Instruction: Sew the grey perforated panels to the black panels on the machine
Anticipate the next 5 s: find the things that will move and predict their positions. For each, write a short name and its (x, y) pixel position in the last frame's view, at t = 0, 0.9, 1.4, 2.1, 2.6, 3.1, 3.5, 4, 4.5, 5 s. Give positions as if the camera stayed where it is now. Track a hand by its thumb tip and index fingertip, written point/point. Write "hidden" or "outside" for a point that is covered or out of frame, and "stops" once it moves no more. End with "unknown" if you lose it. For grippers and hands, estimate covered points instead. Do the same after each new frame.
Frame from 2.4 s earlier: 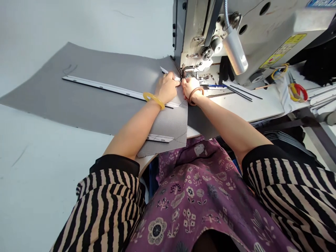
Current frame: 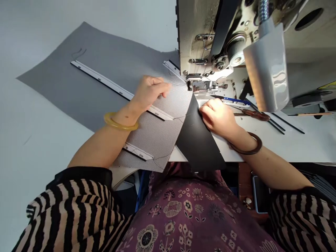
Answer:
grey perforated panel with white strips: hidden (117, 90) (127, 89) (135, 88) (141, 87) (132, 92) (130, 91) (122, 95) (114, 95) (124, 89)
black panel: (198, 140) (198, 140) (199, 138) (185, 143) (177, 143) (178, 145) (179, 148) (182, 145) (186, 142) (187, 142)
right hand: (203, 113)/(200, 114) (211, 128)/(204, 122) (205, 123)/(199, 118) (197, 120)/(193, 123) (186, 121)/(181, 123) (188, 128)/(178, 122) (188, 128)/(181, 126) (191, 124)/(184, 116) (193, 118)/(185, 113) (193, 128)/(186, 123)

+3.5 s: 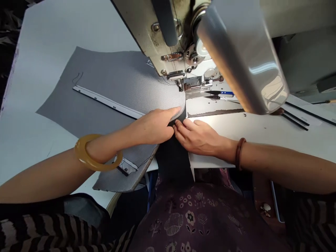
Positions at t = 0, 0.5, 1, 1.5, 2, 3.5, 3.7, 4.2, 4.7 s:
grey perforated panel with white strips: (113, 102) (106, 107) (99, 108) (108, 100) (108, 101) (110, 92) (112, 91) (112, 92) (115, 96)
black panel: (174, 154) (178, 151) (183, 146) (184, 147) (184, 147) (190, 135) (189, 137) (189, 135) (188, 122)
left hand: (167, 128)/(180, 109) (169, 125)/(180, 120) (173, 121)/(179, 118) (174, 124)/(179, 115) (175, 120)/(179, 121) (177, 102)/(181, 106) (176, 97)/(180, 97) (178, 99)/(179, 98) (174, 153)/(175, 124)
right hand: (181, 132)/(176, 129) (186, 127)/(179, 118) (187, 120)/(180, 114) (188, 131)/(182, 126) (188, 129)/(186, 129) (189, 118)/(184, 113) (188, 125)/(185, 121) (187, 129)/(184, 119) (192, 141)/(185, 137)

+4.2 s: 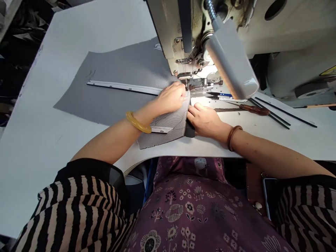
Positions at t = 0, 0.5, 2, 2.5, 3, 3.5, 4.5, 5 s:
grey perforated panel with white strips: (129, 85) (133, 88) (128, 86) (118, 85) (119, 84) (119, 79) (127, 78) (126, 78)
black panel: (190, 130) (190, 117) (189, 116) (189, 118) (189, 118) hidden hidden hidden
left hand: (183, 97)/(183, 97) (176, 142)/(178, 118) (180, 116)/(183, 103) (185, 110)/(183, 93) (185, 106)/(183, 88) (184, 94)/(182, 82) (177, 124)/(183, 111) (179, 122)/(185, 109)
right hand: (189, 124)/(186, 115) (192, 133)/(186, 131) (187, 135)/(187, 136) (186, 135)/(189, 135) (187, 133)/(189, 133) (186, 123)/(188, 123) (188, 123)/(189, 127) (186, 123)/(191, 127)

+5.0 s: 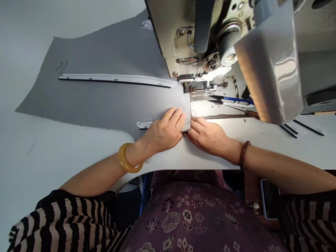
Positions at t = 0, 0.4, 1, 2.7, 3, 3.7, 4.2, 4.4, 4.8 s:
grey perforated panel with white strips: (110, 78) (109, 67) (114, 64) (112, 59) (109, 56) (101, 44) (91, 50) (90, 50) (87, 47)
black panel: hidden (184, 118) (182, 118) (185, 115) (185, 115) (184, 116) (184, 116) (184, 116) (191, 112)
left hand: (179, 129)/(185, 114) (178, 115)/(185, 100) (175, 118)/(180, 110) (181, 105)/(180, 111) unknown
right hand: (187, 132)/(192, 134) (184, 120)/(187, 119) (189, 117)/(190, 119) (193, 112)/(193, 112) (192, 111)/(188, 105) (192, 109)/(191, 104) (192, 112)/(189, 108) (192, 112)/(189, 107) (199, 110)/(196, 104)

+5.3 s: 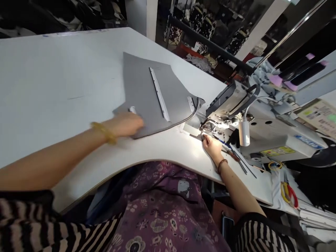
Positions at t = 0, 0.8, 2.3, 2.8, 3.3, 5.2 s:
grey perforated panel with white strips: (155, 94) (136, 106) (153, 128) hidden (109, 118) hidden
left hand: (143, 124)/(136, 130) (132, 123)/(131, 125) (120, 132)/(117, 138) (164, 150)/(181, 106) (164, 144)/(169, 135) unknown
right hand: (206, 139)/(204, 136) (170, 140)/(170, 126) (189, 121)/(190, 132) unknown

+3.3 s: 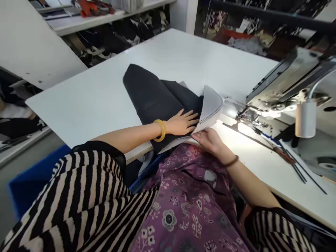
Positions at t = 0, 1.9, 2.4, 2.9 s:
grey perforated panel with white strips: (155, 102) hidden (205, 66) (216, 68)
black panel: (184, 94) hidden hidden (256, 39)
gooseneck sewing lamp: (306, 119) (298, 117) (304, 118) (304, 118)
right hand: (196, 122)/(192, 124) (287, 124)/(291, 118) (283, 127)/(266, 123) (244, 113)/(232, 121)

